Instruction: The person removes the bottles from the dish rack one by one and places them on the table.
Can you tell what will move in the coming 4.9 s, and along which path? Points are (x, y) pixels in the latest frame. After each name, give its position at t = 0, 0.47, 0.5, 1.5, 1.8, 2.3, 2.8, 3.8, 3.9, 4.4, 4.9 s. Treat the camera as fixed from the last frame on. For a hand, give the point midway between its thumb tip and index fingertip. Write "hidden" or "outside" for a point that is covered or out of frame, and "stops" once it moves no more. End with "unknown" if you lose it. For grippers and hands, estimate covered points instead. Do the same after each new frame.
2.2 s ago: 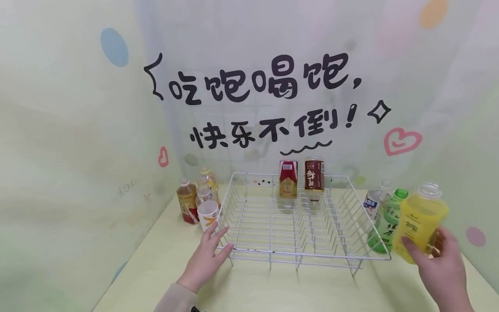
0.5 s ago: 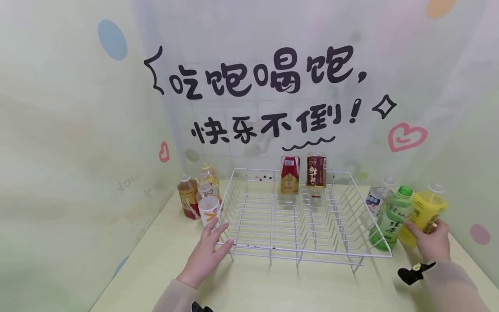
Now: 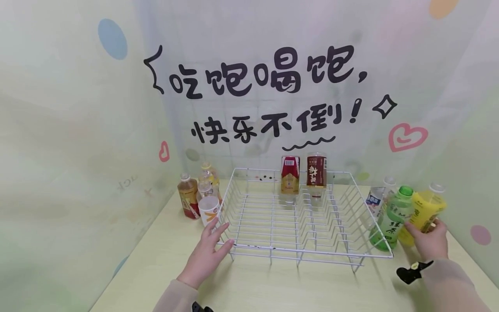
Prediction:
right hand: (414, 219) (416, 225) (417, 225) (481, 213) (414, 181) (338, 162) (320, 170) (316, 173) stops

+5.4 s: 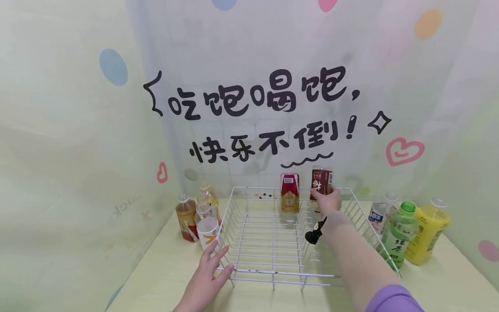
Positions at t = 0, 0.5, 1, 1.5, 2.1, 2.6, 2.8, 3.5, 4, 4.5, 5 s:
dark brown label bottle: (321, 185) (324, 184) (322, 181) (318, 186) (312, 194) (307, 205) (305, 209) (292, 217) (287, 219) (283, 219) (273, 217)
left hand: (224, 254) (224, 254) (224, 253) (224, 254) (224, 255) (231, 239) (241, 230) (276, 219) (277, 217) (271, 218) (259, 216)
right hand: (314, 187) (316, 184) (316, 182) (313, 186) (307, 200) (303, 209) (303, 212) (292, 216) (284, 217) stops

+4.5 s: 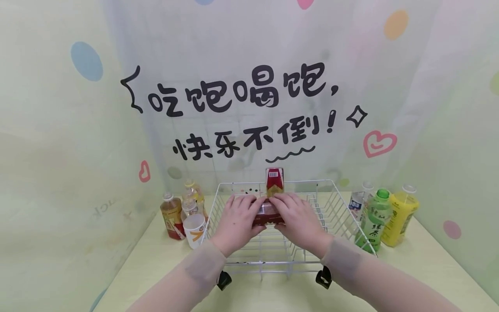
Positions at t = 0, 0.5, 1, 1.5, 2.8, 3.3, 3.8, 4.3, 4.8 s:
dark brown label bottle: (268, 211) (259, 209) (242, 205) (225, 206) (158, 225) (150, 235) (157, 239) (165, 235) (166, 236)
left hand: (258, 212) (246, 211) (230, 209) (216, 209) (156, 232) (149, 239) (152, 244) (159, 242) (160, 242)
right hand: (266, 212) (266, 211) (282, 207) (312, 212) (344, 240) (343, 243) unknown

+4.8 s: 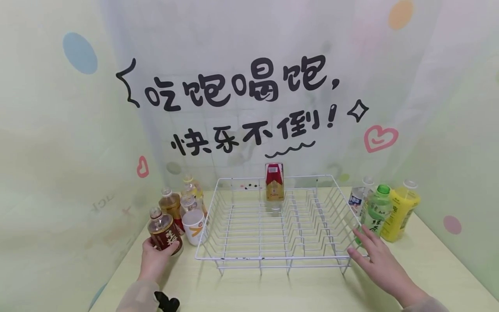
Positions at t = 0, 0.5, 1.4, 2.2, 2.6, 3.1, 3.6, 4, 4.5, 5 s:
left hand: (159, 239) (158, 238) (153, 244) (128, 229) (151, 209) (213, 191) (243, 182) (256, 182) (258, 183) (262, 185)

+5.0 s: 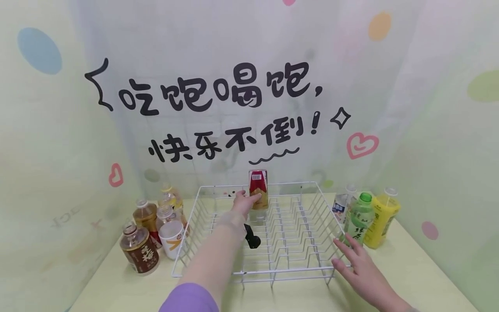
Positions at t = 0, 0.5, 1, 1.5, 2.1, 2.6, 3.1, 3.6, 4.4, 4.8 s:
red and gold label bottle: (259, 192) (258, 192) (257, 190) (254, 184) (260, 183) (256, 191) (257, 199) (257, 205) (253, 206) (252, 206)
left hand: (246, 192) (250, 195) (251, 196) (248, 191) (250, 192) (243, 199) (241, 204) stops
right hand: (326, 248) (326, 248) (325, 248) (326, 249) (326, 247) (325, 244) (296, 216) (260, 203) (250, 206) (251, 206)

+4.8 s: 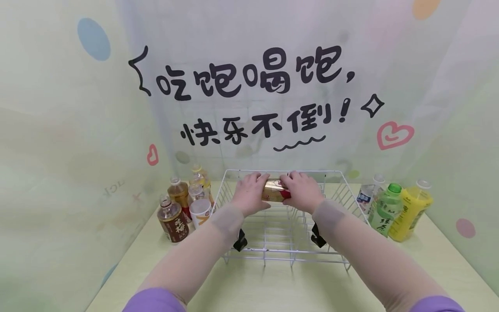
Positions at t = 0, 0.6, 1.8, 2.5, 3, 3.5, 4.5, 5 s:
red and gold label bottle: (276, 191) (287, 189) (331, 192) (382, 205) (412, 213) (433, 221) (420, 234) (415, 239)
left hand: (263, 190) (246, 198) (217, 233) stops
right hand: (275, 191) (288, 191) (328, 197) (379, 209) (399, 218) (417, 224) (413, 237) (409, 242)

